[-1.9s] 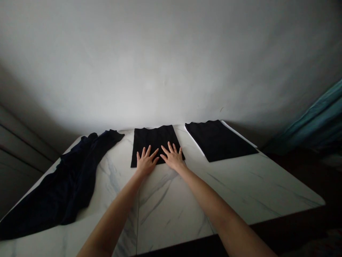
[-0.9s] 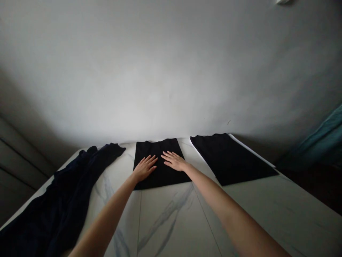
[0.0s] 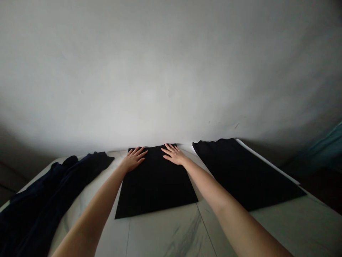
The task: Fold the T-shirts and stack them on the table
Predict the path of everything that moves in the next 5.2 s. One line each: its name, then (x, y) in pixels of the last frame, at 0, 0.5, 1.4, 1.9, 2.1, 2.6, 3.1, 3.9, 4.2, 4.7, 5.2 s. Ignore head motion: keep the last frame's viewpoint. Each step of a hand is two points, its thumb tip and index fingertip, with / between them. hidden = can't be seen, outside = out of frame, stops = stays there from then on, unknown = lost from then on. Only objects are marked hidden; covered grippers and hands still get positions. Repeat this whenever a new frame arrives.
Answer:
folded black T-shirt: (155, 178) (155, 178) (160, 194) (165, 231) (165, 224) (162, 223) (166, 226) outside (316, 191) (235, 175) (231, 174)
left hand: (144, 158)/(148, 151) (141, 188)/(143, 175) (118, 232)/(113, 235) (114, 247)/(106, 242) (131, 180)/(124, 172) (137, 180)/(129, 178) (144, 174)/(140, 176) outside/(319, 200) (295, 151)/(267, 152) (207, 145)/(203, 146) (202, 143)/(198, 142)
right hand: (163, 156)/(162, 149) (162, 182)/(165, 169) unknown

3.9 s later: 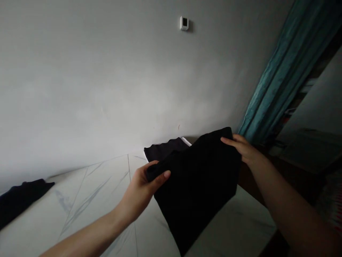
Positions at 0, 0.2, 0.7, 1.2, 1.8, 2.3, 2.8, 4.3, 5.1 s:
folded black T-shirt: (195, 182) (189, 169) (175, 169) (174, 170) (176, 163) (175, 164) (174, 164) (172, 165) (172, 165)
left hand: (170, 171)/(164, 175) (167, 146)/(163, 149) (154, 150)/(152, 151) (150, 148)/(148, 148) (165, 171)/(161, 174) (168, 183)/(164, 181) (166, 189)/(159, 184) (164, 159)/(165, 152) (167, 158)/(165, 152)
right hand: (216, 138)/(216, 140) (202, 130)/(201, 131) (177, 143)/(178, 144) (177, 142)/(178, 142) (191, 157)/(193, 158) (197, 161)/(199, 162) (197, 161)/(200, 160) (175, 149)/(176, 143) (170, 148)/(170, 146)

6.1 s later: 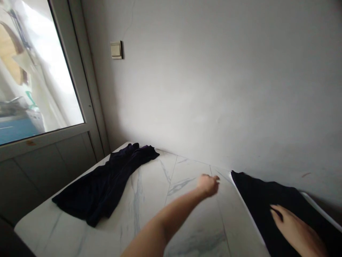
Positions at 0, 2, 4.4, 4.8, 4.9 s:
black short-sleeved T-shirt: (110, 186) (136, 192) hidden outside (230, 247)
navy blue T-shirt: (88, 186) (90, 204) (103, 174) (93, 183) (93, 183)
left hand: (218, 185)/(218, 180) (143, 169)/(142, 155) (124, 166)/(126, 159) (192, 183)/(193, 173) (191, 170)/(190, 166)

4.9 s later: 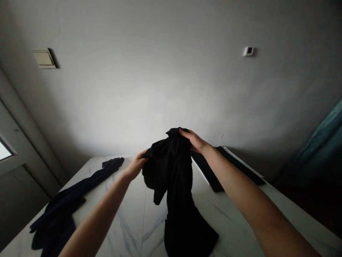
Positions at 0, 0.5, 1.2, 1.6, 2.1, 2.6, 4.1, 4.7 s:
black short-sleeved T-shirt: (179, 189) (168, 171) (155, 161) (153, 162) (158, 152) (158, 162) (159, 190) (160, 187)
left hand: (153, 158)/(154, 156) (118, 127)/(119, 123) (90, 108)/(85, 109) (91, 96)/(88, 96) (104, 98)/(99, 102) (107, 118)/(105, 119) (139, 175)/(138, 175) (126, 214)/(119, 221)
right hand: (178, 128)/(173, 135) (207, 121)/(203, 121) (217, 103)/(215, 103) (211, 106)/(208, 104) (214, 92)/(212, 98) (206, 114)/(202, 117) (184, 168)/(183, 164) (191, 201)/(197, 205)

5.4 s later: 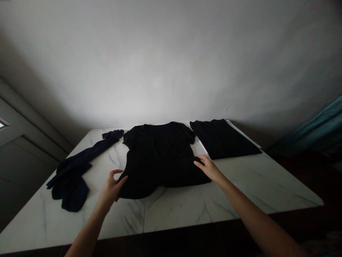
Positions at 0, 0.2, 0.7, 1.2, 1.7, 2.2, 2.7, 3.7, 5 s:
black short-sleeved T-shirt: (160, 158) (161, 163) (160, 164) (160, 164) (159, 159) (159, 159) (161, 158) (155, 158) (158, 169)
left hand: (127, 175)/(122, 172) (126, 188)/(125, 180) (119, 205)/(124, 194) unknown
right hand: (194, 161)/(195, 159) (200, 176)/(199, 167) (205, 185)/(200, 177) (201, 152)/(197, 150) (176, 125)/(175, 126) (174, 124)/(173, 125) (182, 124)/(181, 123) (196, 127)/(198, 126) (163, 144)/(164, 140)

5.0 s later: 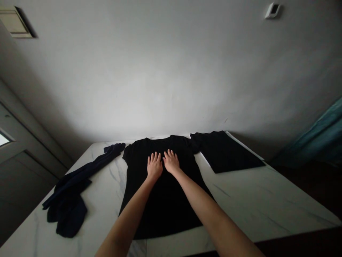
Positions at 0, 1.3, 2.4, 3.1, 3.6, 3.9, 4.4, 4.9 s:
left hand: (159, 162)/(159, 154) (118, 221)/(120, 214) (138, 219)/(141, 199) (145, 191)/(148, 178) (153, 162)/(156, 154) (148, 152)/(150, 145) (150, 146)/(151, 141) (138, 147)/(139, 142)
right hand: (165, 157)/(166, 152) (215, 200)/(217, 203) (191, 195)/(192, 180) (182, 172)/(182, 162) (165, 159)/(162, 152) (170, 147)/(170, 142) (165, 142)/(165, 138) (169, 145)/(172, 140)

